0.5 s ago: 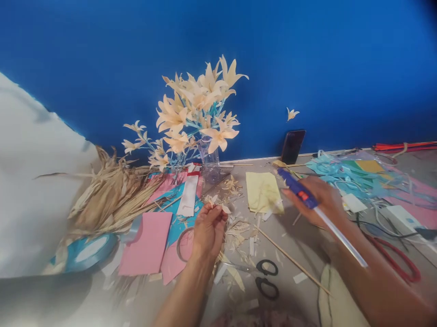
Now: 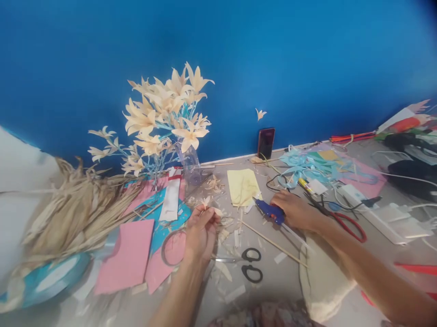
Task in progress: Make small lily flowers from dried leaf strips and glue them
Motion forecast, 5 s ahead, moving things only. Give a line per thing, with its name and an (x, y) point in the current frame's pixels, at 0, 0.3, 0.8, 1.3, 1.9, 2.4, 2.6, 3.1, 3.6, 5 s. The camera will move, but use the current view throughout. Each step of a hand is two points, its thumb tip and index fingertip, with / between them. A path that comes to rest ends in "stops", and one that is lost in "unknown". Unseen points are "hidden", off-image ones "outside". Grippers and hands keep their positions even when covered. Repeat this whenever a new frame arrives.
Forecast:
blue hot glue gun: (270, 212) (269, 215) (282, 221) stops
small dried-leaf lily flower: (206, 204) (219, 207) (228, 218) (222, 227) (243, 250) (245, 251) (248, 254) (248, 258) (243, 259) (233, 238)
dried leaf petal: hidden (229, 220) (237, 226) (249, 210) (254, 224) (249, 235) hidden hidden hidden hidden
left hand: (214, 210)/(206, 209) (224, 215)/(216, 211) (237, 225)/(226, 221) (228, 236)/(226, 234) (241, 242)/(240, 243) (244, 246)/(238, 243) (243, 249)/(236, 241) (245, 254)/(240, 241) (242, 255)/(238, 246) (236, 243)/(234, 233)
right hand: (277, 214)/(273, 212) (280, 214)/(271, 214) (243, 226)/(245, 232) (252, 211)/(253, 216) (259, 226)/(257, 228) (254, 237)/(252, 243) (255, 243)/(253, 247) (252, 247)/(251, 250) (252, 247)/(251, 250) (251, 238)/(246, 243)

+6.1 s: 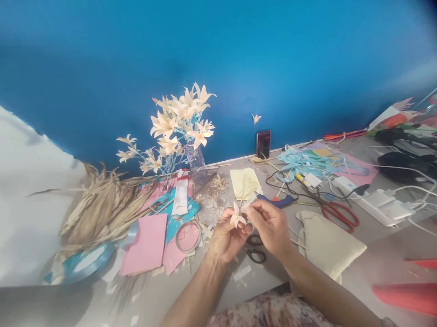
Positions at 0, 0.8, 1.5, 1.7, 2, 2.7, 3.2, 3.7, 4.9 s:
small dried-leaf lily flower: (237, 216) (237, 213) (241, 214) (243, 214) (243, 212) stops
left hand: (240, 219)/(234, 215) (242, 218)/(238, 213) (245, 221)/(243, 220) (247, 219)/(243, 219) (243, 218)/(240, 216) (249, 218)/(243, 215) (244, 213)/(241, 208) (245, 215)/(246, 216) (243, 211)/(244, 214)

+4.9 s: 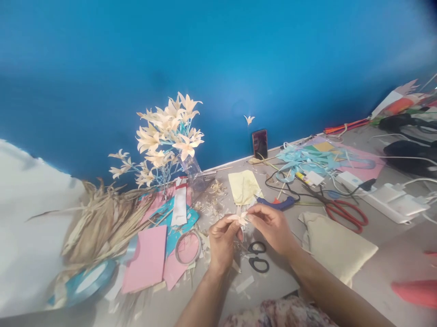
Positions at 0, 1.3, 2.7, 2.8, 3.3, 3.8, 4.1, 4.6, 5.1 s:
small dried-leaf lily flower: (241, 220) (228, 212) (245, 215) (244, 216) (244, 216) (244, 216) (244, 217) (240, 216) (238, 213)
left hand: (240, 220)/(242, 223) (232, 216)/(229, 216) (244, 220)/(245, 219) (245, 220)/(245, 220) (244, 221)/(245, 226) (242, 220)/(241, 222) (241, 222)/(242, 222) (237, 220)/(238, 221) (238, 218)/(238, 216)
right hand: (249, 217)/(247, 219) (243, 225)/(242, 231) (245, 220)/(247, 220) (245, 220)/(247, 221) (244, 221)/(245, 219) (244, 220)/(247, 221) (243, 222)/(247, 221) (244, 220)/(243, 225) (246, 220)/(240, 225)

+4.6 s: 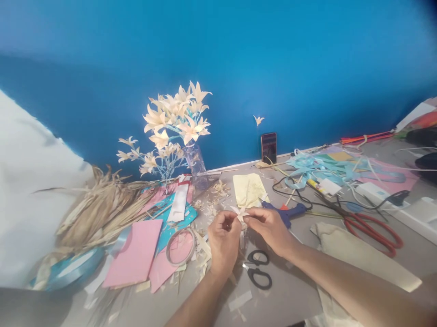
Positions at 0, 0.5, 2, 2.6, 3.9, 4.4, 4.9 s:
small dried-leaf lily flower: (241, 215) (239, 211) (240, 216) (241, 216) (253, 216) (253, 218) (252, 220)
left hand: (238, 219)/(238, 221) (239, 217)/(238, 215) (235, 218)/(239, 220) (236, 219)/(239, 221) (240, 217)/(245, 221) (238, 220)/(239, 233) (244, 219)/(242, 220)
right hand: (245, 220)/(244, 226) (247, 220)/(240, 225) (250, 218)/(246, 224) (249, 214)/(245, 220) (251, 209)/(254, 211) (251, 212)/(255, 214) (251, 214)/(254, 216)

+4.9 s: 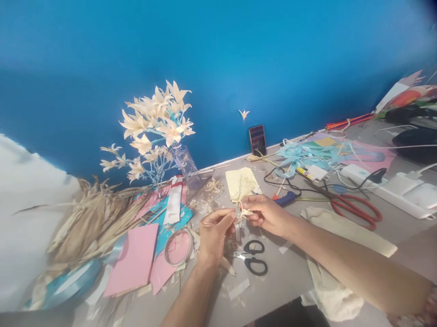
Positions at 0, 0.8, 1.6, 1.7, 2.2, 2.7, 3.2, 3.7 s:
small dried-leaf lily flower: (243, 213) (227, 210) (225, 210) (222, 208) (232, 211) (234, 210) (236, 210) (238, 203)
left hand: (236, 214)/(234, 215) (229, 210)/(229, 217) (228, 211)/(227, 216) (225, 209)/(225, 214) (231, 210)/(229, 214) (233, 211)/(233, 215) (224, 206)/(223, 216) (205, 201)/(202, 212)

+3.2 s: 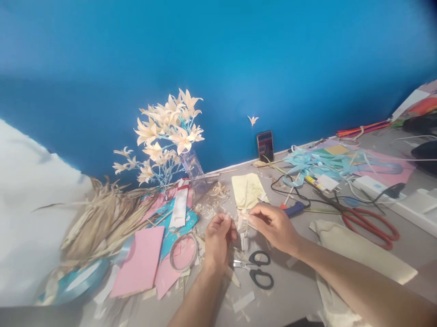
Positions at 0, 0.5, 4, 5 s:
small dried-leaf lily flower: (243, 219) (245, 213) (248, 226) (225, 230)
left hand: (231, 215)/(229, 225) (212, 209)/(209, 219) unknown
right hand: (250, 217)/(253, 225) (254, 213)/(255, 220) (252, 224)/(255, 230) (249, 228)/(250, 233)

